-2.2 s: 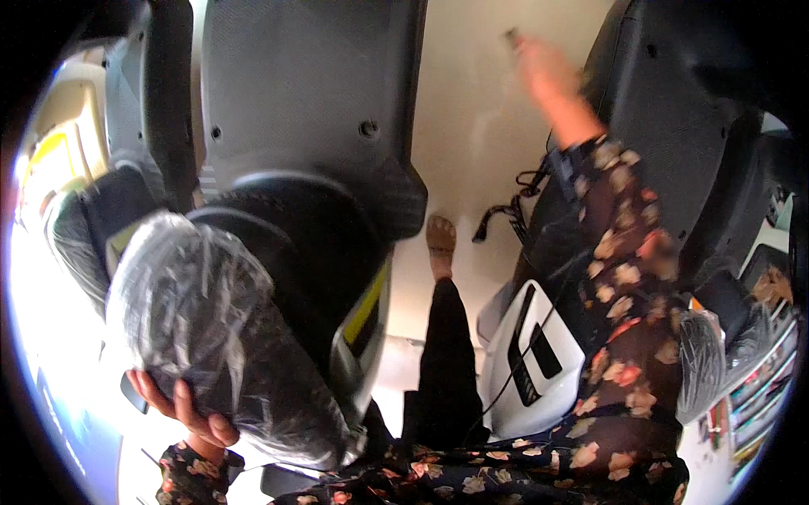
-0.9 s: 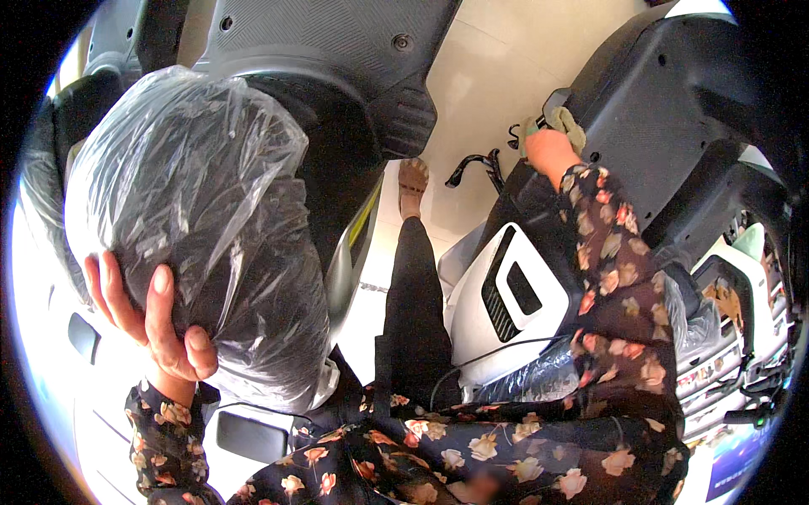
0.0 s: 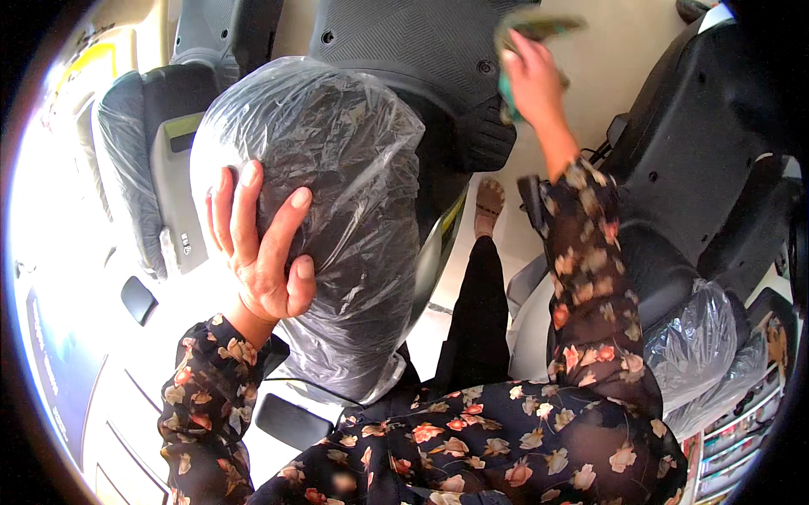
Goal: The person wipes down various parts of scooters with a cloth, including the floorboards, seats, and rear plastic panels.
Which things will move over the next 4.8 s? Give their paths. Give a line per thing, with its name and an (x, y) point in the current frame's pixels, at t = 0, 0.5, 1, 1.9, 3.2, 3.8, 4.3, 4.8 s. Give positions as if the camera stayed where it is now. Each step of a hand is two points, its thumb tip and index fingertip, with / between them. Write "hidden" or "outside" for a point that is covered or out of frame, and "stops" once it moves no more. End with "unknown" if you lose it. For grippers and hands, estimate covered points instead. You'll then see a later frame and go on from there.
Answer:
olive-green cleaning cloth: (521, 44) (488, 125) (429, 53) (488, 41) (468, 338) (333, 375) (320, 381) (348, 392)
right hand: (503, 59)/(505, 41) (502, 161)/(477, 140) (382, 71)/(363, 67) (485, 52)/(466, 27) (505, 351)/(464, 309) (304, 386)/(299, 358) (289, 385)/(289, 363) (318, 410)/(314, 375)

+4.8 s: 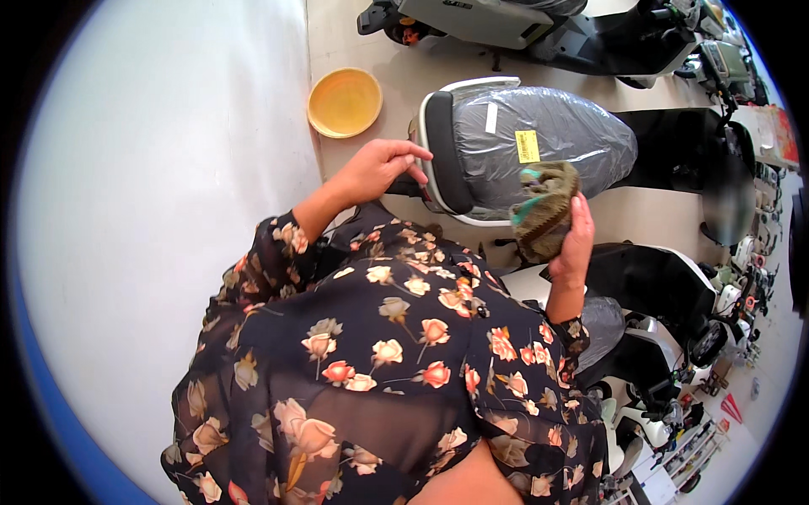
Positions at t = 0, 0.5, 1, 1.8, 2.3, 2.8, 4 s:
olive-green cleaning cloth: (545, 211) (462, 95) (363, 133) (412, 121) (414, 165) (408, 133) (408, 112)
left hand: (412, 159)/(429, 160) (405, 80)/(434, 70) (367, 118)/(372, 123) (425, 138)/(425, 121) (430, 177)/(426, 162) (423, 144)/(425, 132) (417, 127)/(418, 121)
right hand: (576, 197)/(566, 183) (492, 91)/(496, 66) (443, 154)/(466, 100) (418, 147)/(459, 88) (428, 153)/(469, 93) (430, 151)/(472, 90) (421, 147)/(464, 87)

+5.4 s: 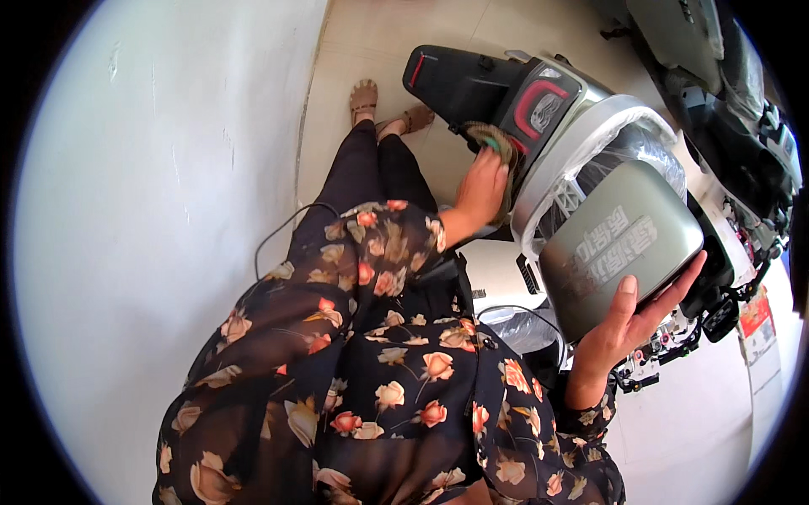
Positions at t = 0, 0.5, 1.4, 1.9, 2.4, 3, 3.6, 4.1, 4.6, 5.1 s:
olive-green cleaning cloth: (498, 154) (472, 135) (486, 105) (475, 144) (485, 95) (462, 103) (464, 57) (435, 60) (408, 169) (432, 115)
left hand: (501, 170)/(501, 156) (477, 142)/(473, 135) (479, 130)/(492, 117) (456, 158)/(474, 150) (488, 101)/(484, 89) (465, 89)/(468, 108) (472, 78)/(470, 67) (444, 81)/(447, 67) (417, 157)/(417, 157) (455, 63)/(445, 74)
right hand: (639, 275)/(699, 248) (647, 280)/(702, 257) (655, 294)/(707, 275) (658, 301)/(708, 282) (658, 315)/(702, 297) (653, 344)/(685, 320) (646, 360)/(667, 330) (648, 365)/(659, 330) (610, 322)/(690, 298) (616, 312)/(693, 295)

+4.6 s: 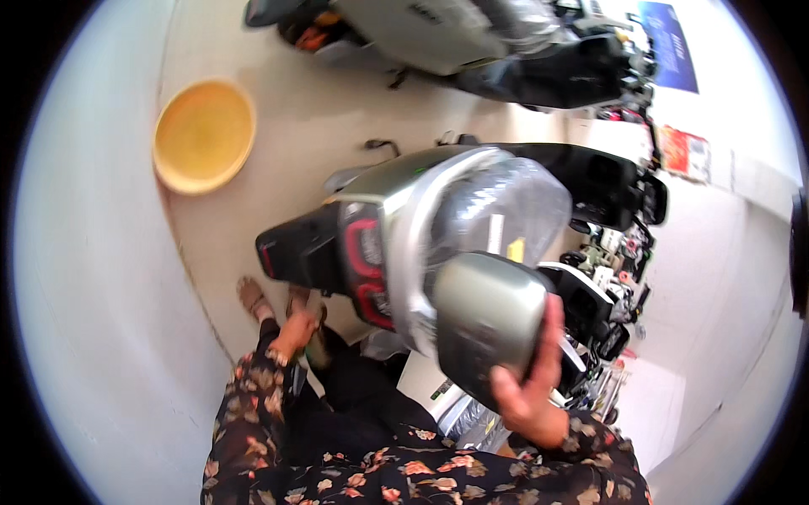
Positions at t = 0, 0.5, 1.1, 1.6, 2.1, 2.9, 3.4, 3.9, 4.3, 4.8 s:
olive-green cleaning cloth: (315, 336) (288, 311) (568, 431) (530, 412) (520, 435) (501, 429) (521, 454) (537, 466) (512, 485) (471, 490)
left hand: (314, 322)/(315, 322) (274, 268)/(275, 278) (593, 443)/(600, 409) unknown
right hand: (494, 371)/(551, 298) (486, 368)/(542, 303) (575, 422)/(578, 371) (550, 405)/(541, 394) (553, 425)/(544, 402) (518, 424)/(513, 411) (538, 464)/(542, 437) (522, 476)/(514, 450) (513, 488)/(517, 478) (467, 492)/(462, 490)

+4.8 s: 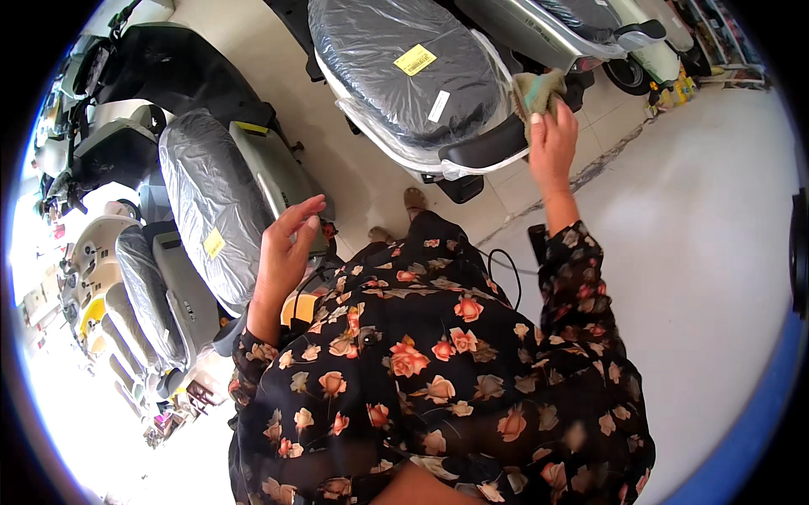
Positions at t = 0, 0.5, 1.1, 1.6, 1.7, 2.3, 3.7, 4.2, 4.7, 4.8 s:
olive-green cleaning cloth: (537, 96) (449, 147) (491, 147) (344, 214) (355, 206) (380, 80) (432, 15) (474, 52) (490, 64) (483, 61)
left hand: (314, 219)/(321, 197) (328, 223)/(337, 204) (310, 247)/(315, 229) (351, 224)/(336, 187) (355, 203)/(349, 173) (385, 105)/(372, 83) (423, 15)/(438, 8) (502, 77)/(514, 74) (493, 58)/(495, 57) (484, 51)/(484, 51)
right hand: (531, 116)/(537, 110) (457, 161)/(455, 146) (477, 122)/(497, 122) (337, 195)/(352, 198) (337, 187)/(341, 183) (456, 137)/(457, 129) (468, 140)/(471, 134) (462, 145)/(471, 143) (457, 144)/(469, 142) (456, 138)/(469, 136)

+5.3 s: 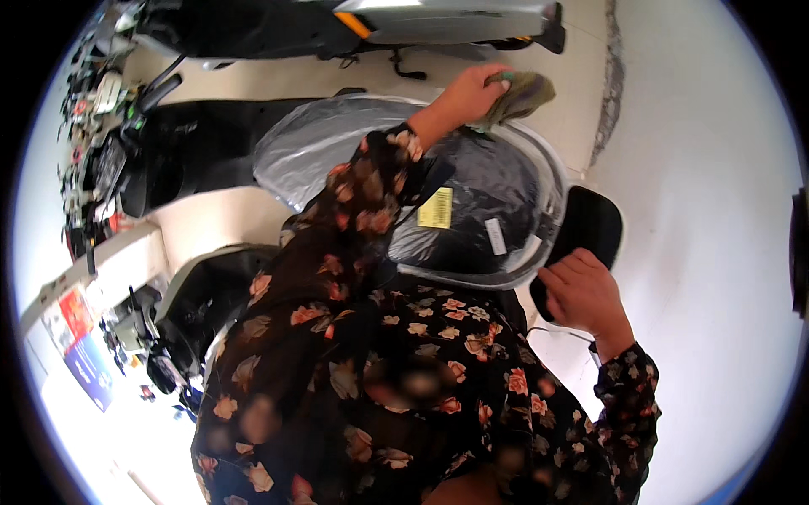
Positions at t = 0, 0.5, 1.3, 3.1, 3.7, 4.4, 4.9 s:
olive-green cleaning cloth: (518, 96) (373, 105) (335, 117) (447, 236) (336, 227) (340, 208) (363, 213)
left hand: (507, 88)/(514, 73) (373, 119)/(382, 103) (330, 109)/(338, 95) (415, 234)/(423, 231) (329, 225)/(334, 218) (346, 214)/(336, 213) (361, 217)/(359, 215)
right hand: (553, 292)/(546, 273) (460, 224)/(474, 179) (470, 224)/(487, 178) (470, 213)/(487, 169) (469, 207)/(486, 163) (425, 199)/(415, 157) (336, 195)/(318, 165)

